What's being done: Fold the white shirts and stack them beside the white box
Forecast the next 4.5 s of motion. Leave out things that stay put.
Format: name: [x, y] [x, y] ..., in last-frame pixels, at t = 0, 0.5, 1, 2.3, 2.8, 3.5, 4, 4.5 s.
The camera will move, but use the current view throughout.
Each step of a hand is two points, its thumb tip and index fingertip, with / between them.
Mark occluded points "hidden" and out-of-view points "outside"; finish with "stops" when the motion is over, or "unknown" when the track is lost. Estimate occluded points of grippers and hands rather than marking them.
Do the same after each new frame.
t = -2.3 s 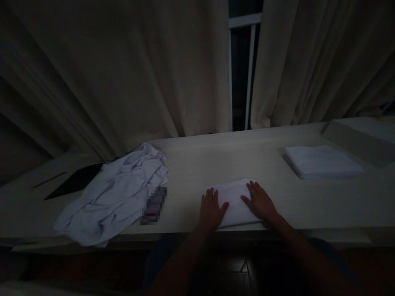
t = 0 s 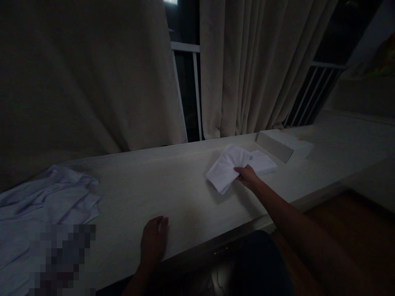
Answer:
folded white shirt: [229, 167] [253, 161] stops
right hand: [234, 169]/[237, 163] [256, 162]/[259, 162] [257, 158]/[260, 158] [246, 166]/[248, 168] [249, 165]/[248, 167] [248, 172]/[246, 166] [233, 163]/[236, 154] [230, 167]/[230, 158]

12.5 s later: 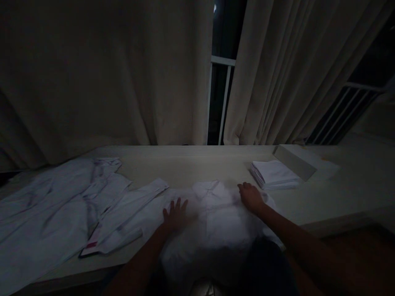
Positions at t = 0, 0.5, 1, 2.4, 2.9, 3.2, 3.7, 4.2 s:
white collared shirt: [213, 228] [209, 224] [204, 220] [201, 213] [207, 207] stops
left hand: [196, 212]/[187, 201] [195, 186]/[192, 181] [192, 194]/[189, 190] [188, 188]/[186, 188] [191, 188]/[186, 186] [191, 188]/[189, 189] [187, 186]/[185, 187] [188, 189]/[185, 186]
right hand: [244, 192]/[240, 189] [221, 186]/[222, 181] [216, 187]/[217, 181] [210, 186]/[213, 187] [211, 183]/[211, 189] [216, 178]/[212, 185] [214, 183]/[213, 181] [210, 189]/[209, 189]

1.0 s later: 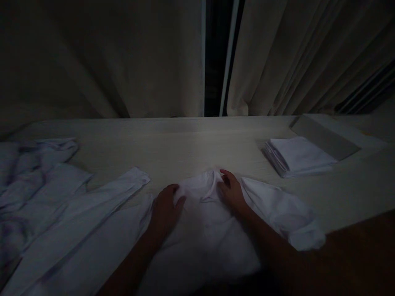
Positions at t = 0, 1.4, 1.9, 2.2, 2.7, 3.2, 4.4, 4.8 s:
white collared shirt: [204, 234] [198, 229] [207, 216] [207, 213] [206, 215] [205, 220] stops
left hand: [183, 194]/[179, 186] [175, 187]/[172, 186] [181, 187]/[173, 182] [180, 187]/[177, 186] [173, 185]/[171, 185] [174, 188]/[171, 183] [173, 178]/[173, 181] [170, 176]/[172, 177]
right hand: [220, 181]/[220, 171] [211, 181]/[214, 182] [212, 177]/[212, 185] [219, 169]/[213, 179] [218, 180]/[215, 174] [212, 190]/[209, 187] [217, 185]/[208, 175] [214, 177]/[214, 181]

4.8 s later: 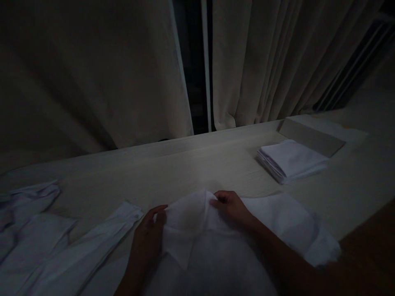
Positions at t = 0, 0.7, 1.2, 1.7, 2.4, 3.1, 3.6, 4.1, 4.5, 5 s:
white collared shirt: [209, 255] [196, 262] [198, 261] [198, 264] [199, 263] [204, 252] [212, 256] [208, 251] [205, 256] [205, 256]
left hand: [164, 210]/[167, 209] [165, 218]/[164, 216] [164, 219]/[162, 211] [168, 216]/[169, 217] [156, 226]/[158, 228] [136, 215]/[136, 208] [153, 224]/[151, 227] [142, 214]/[140, 217] [193, 230]/[180, 214] [198, 233]/[185, 211]
right hand: [211, 201]/[212, 205] [211, 207]/[216, 204] [215, 197]/[216, 202] [209, 204]/[216, 210] [218, 200]/[214, 200] [257, 179]/[255, 173] [254, 192]/[253, 192] [248, 181]/[247, 180] [221, 206]/[220, 193] [200, 229]/[200, 206]

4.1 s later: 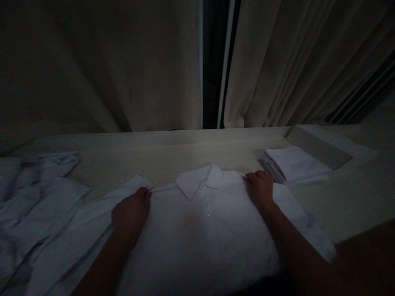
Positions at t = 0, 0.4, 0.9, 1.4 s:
left hand: [149, 191]/[146, 194] [193, 213]/[182, 198] [197, 217]/[186, 196] [183, 208]/[175, 192]
right hand: [249, 178]/[248, 177] [220, 196]/[221, 185] [199, 213]/[201, 193] unknown

